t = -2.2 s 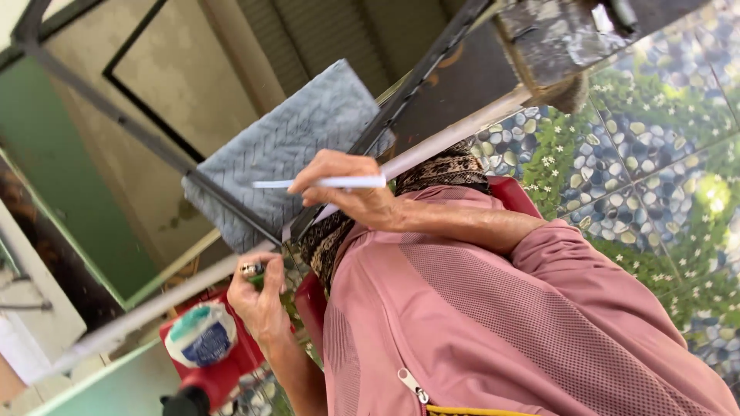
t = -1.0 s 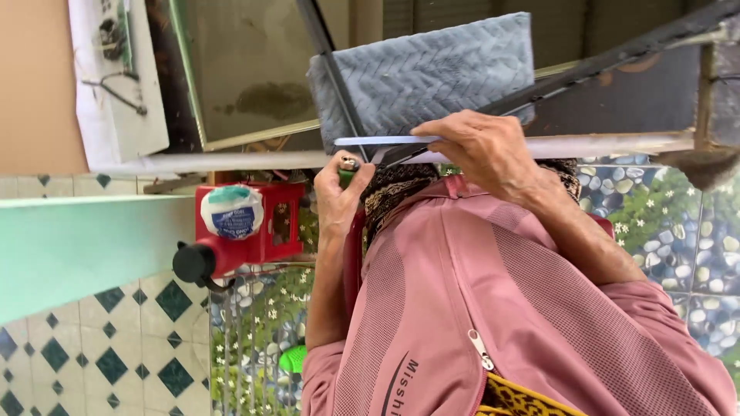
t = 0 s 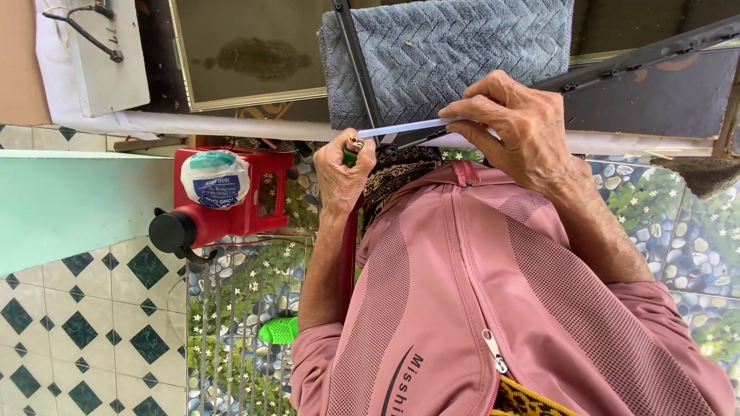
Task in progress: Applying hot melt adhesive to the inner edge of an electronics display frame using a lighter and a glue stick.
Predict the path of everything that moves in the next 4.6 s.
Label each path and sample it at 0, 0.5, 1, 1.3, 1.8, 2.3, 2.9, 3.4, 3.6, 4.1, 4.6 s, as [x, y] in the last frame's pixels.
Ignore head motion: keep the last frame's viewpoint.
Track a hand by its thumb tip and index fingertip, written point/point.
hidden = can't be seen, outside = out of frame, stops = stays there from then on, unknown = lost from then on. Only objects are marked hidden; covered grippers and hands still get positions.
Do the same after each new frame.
translucent white glue stick: [430, 124] [425, 125] [422, 126] [422, 126] [420, 126] [420, 125] stops
left hand: [365, 143]/[349, 162] [368, 144]/[358, 159] [368, 144]/[356, 161] [368, 143]/[358, 160] [366, 144]/[354, 162] [365, 143]/[351, 161] [364, 142]/[350, 160] [364, 142]/[353, 159] [364, 141]/[355, 157] [367, 143]/[359, 145] [366, 140]/[358, 144]
right hand: [443, 118]/[443, 111] [441, 119]/[438, 111] [441, 119]/[437, 113] [439, 120]/[437, 113] [440, 119]/[436, 113] [443, 117]/[438, 111] [442, 116]/[434, 111] stops

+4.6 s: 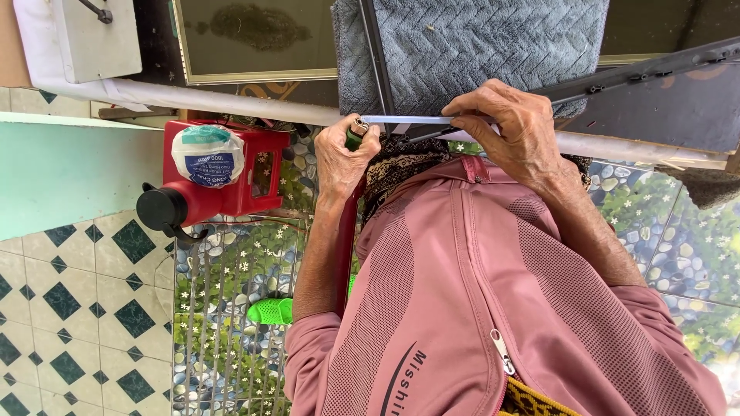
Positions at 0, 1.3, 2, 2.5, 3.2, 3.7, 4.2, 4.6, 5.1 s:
translucent white glue stick: [430, 120] [467, 72] [502, 101] [482, 128] [473, 154] [463, 159] [461, 158] [464, 153] [470, 147]
green lighter: [354, 138] [318, 46] stops
black plastic display frame: [569, 89] [569, 89] [569, 89] [568, 84] [584, 87] [579, 87] stops
left hand: [374, 129]/[366, 133] [323, 38]/[317, 31] [325, 47]/[315, 22] [394, 97]/[375, 104] [387, 97]/[376, 107] [389, 98]/[377, 110] stops
right hand: [450, 113]/[448, 109] [480, 78]/[489, 75] [514, 111]/[519, 105] [500, 134]/[500, 125] [491, 159]/[487, 154] [485, 161]/[483, 157] [482, 160]/[480, 156] [482, 157]/[480, 151] [492, 152]/[488, 146]

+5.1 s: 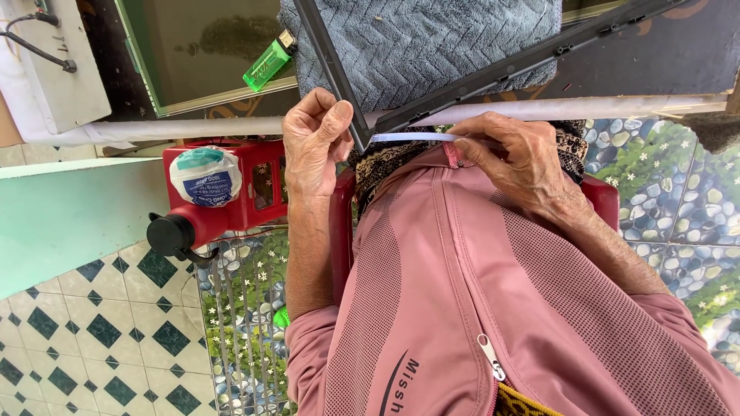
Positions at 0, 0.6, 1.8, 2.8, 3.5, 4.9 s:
translucent white glue stick: [435, 136] [439, 132] [434, 152] [430, 159] [424, 158] [428, 153]
black plastic display frame: [524, 61] [516, 62] [506, 62] [512, 61] [508, 59] [504, 66]
right hand: [457, 138]/[453, 132] [461, 133]/[459, 126] [457, 160]/[451, 150] [449, 160]/[443, 150] [449, 158]/[444, 148] [447, 147]/[440, 144]

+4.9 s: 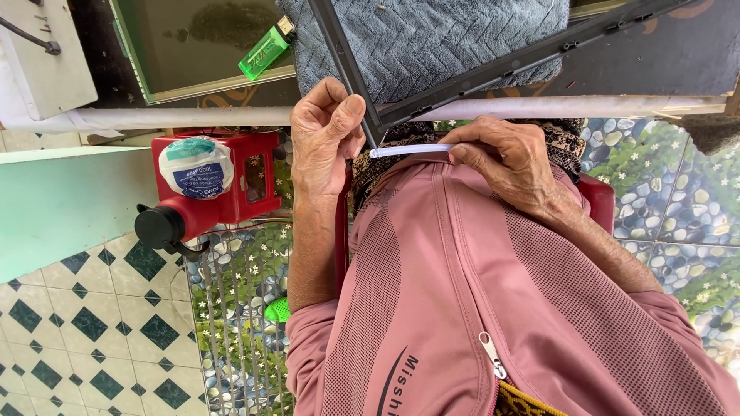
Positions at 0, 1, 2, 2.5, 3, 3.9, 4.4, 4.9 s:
translucent white glue stick: [431, 148] [440, 140] [448, 143] [445, 149] [444, 160] [438, 165] [459, 147] [445, 149]
right hand: [451, 142]/[444, 139] [454, 137]/[453, 125] [470, 139]/[467, 128] [472, 141]/[462, 136] [466, 159]/[460, 154] [467, 163]/[460, 163] [488, 151]/[476, 160] [475, 147]/[456, 144]

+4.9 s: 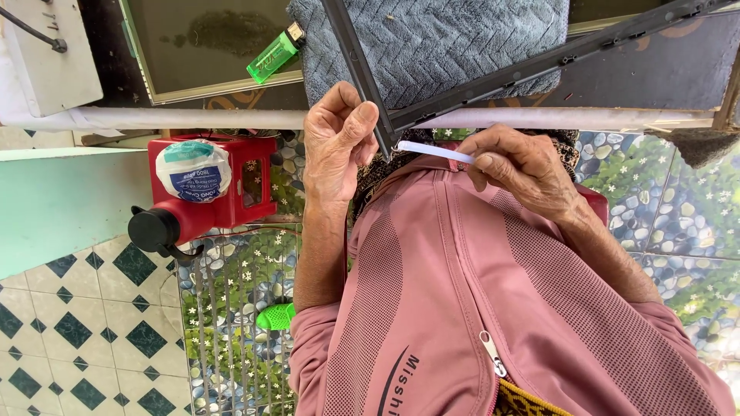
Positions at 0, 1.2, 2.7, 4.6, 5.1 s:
black plastic display frame: [532, 67] [561, 73] [556, 70] [599, 50] [580, 44]
left hand: [372, 104]/[364, 115] [372, 101]/[369, 111] [378, 97]/[373, 109] [341, 102]/[343, 75] [318, 100]/[325, 70]

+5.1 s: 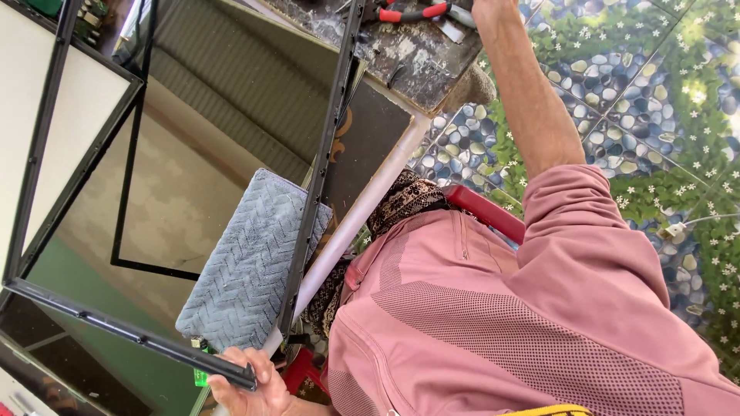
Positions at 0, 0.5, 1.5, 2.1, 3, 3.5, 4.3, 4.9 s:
black plastic display frame: [319, 173] [311, 208] [288, 251] [274, 261] [272, 264] [273, 264] [272, 263] [294, 241]
left hand: [213, 379]/[209, 353] [221, 371]/[225, 364] [228, 368]/[240, 366] [223, 372]/[232, 372] [226, 371]/[235, 372] [225, 372]/[235, 374] [228, 367]/[235, 371] [254, 346]/[259, 339]

